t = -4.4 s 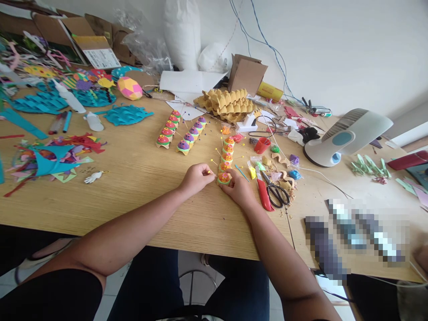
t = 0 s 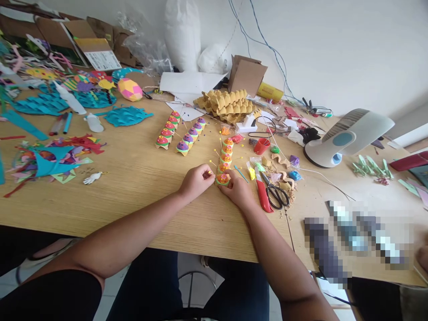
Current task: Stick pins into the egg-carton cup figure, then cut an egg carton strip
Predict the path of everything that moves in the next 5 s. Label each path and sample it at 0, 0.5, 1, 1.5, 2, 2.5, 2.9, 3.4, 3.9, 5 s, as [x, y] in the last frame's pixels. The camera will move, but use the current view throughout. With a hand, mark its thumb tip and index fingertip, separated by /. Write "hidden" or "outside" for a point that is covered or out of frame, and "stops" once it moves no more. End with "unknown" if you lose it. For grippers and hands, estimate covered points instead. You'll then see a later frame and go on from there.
thin toothpick pin: hidden hidden hidden hidden hidden [183, 182] [181, 178] [217, 170] [225, 182] [225, 182]
left hand: [213, 176]/[210, 177] [214, 175]/[213, 174] [208, 174]/[210, 167] [205, 169]/[205, 168] [207, 181]/[210, 177] [186, 186]/[180, 186] [177, 180]/[177, 182] [217, 167]/[216, 164] [225, 185]/[220, 183] [224, 184]/[226, 182]
right hand: [221, 187]/[222, 174] [219, 187]/[222, 174] [223, 184]/[227, 176] [220, 206]/[215, 205] [220, 207]/[218, 202] [220, 214]/[214, 209] [222, 211]/[216, 207] [225, 192]/[223, 188] [228, 178]/[227, 183] [227, 181]/[226, 185]

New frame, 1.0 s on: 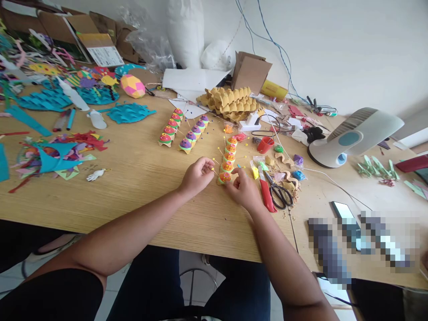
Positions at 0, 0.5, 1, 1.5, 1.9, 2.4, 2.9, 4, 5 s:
thin toothpick pin: hidden hidden hidden [186, 181] [184, 176] [221, 169] [229, 181] stops
left hand: [212, 172]/[213, 166] [209, 167]/[209, 166] [211, 180]/[214, 176] [189, 185]/[183, 184] [180, 178]/[180, 180] [222, 166]/[221, 162] [229, 184]/[224, 182] [228, 183]/[230, 181] [228, 183]/[228, 184]
right hand: [227, 182]/[230, 175] [224, 205]/[219, 204] [224, 206]/[221, 201] [224, 213]/[218, 209] [226, 210]/[220, 206] [230, 192]/[227, 187] [233, 177]/[231, 182] stops

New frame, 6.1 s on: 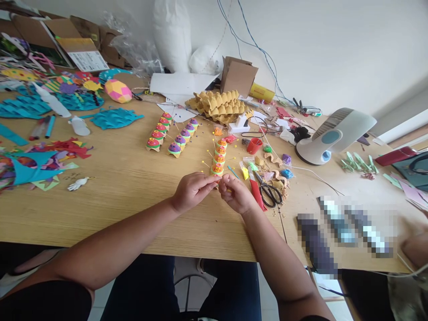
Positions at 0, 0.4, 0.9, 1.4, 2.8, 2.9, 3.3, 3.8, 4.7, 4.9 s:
left hand: [215, 184]/[222, 179] [213, 184]/[220, 178] [212, 183]/[217, 180] [215, 186]/[218, 185] [212, 180]/[215, 180] [215, 183]/[216, 179] [219, 187]/[219, 185] [219, 187]/[218, 188] [214, 185]/[215, 183] [214, 184]/[215, 182]
right hand: [224, 178]/[225, 184] [224, 180]/[222, 185] [227, 180]/[229, 185] [233, 172]/[230, 181] [223, 178]/[225, 186] [222, 178]/[223, 188] [218, 181]/[222, 189] [217, 182]/[222, 190] [229, 179]/[227, 179] [228, 175]/[226, 171]

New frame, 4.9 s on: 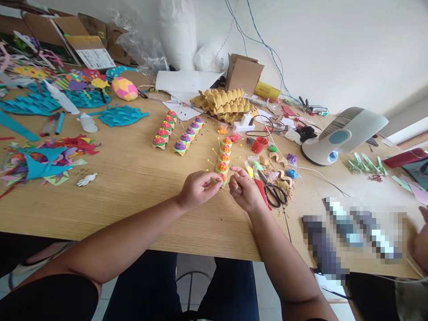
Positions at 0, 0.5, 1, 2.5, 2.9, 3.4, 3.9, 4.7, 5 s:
right hand: [234, 174]/[232, 170] [234, 183]/[234, 164] [235, 176]/[233, 168] [231, 174]/[230, 174] [235, 171]/[236, 174] [233, 172]/[231, 178] [231, 176]/[232, 180] [231, 174]/[228, 176] [229, 176]/[227, 178]

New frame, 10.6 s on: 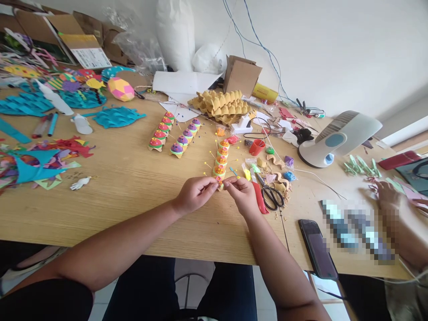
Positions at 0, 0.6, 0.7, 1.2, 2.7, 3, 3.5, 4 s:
left hand: [214, 184]/[217, 186] [214, 186]/[219, 170] [214, 187]/[219, 171] [213, 187]/[224, 175] [214, 187]/[221, 174] [213, 186]/[222, 173] [214, 186]/[220, 174] [215, 189]/[220, 177]

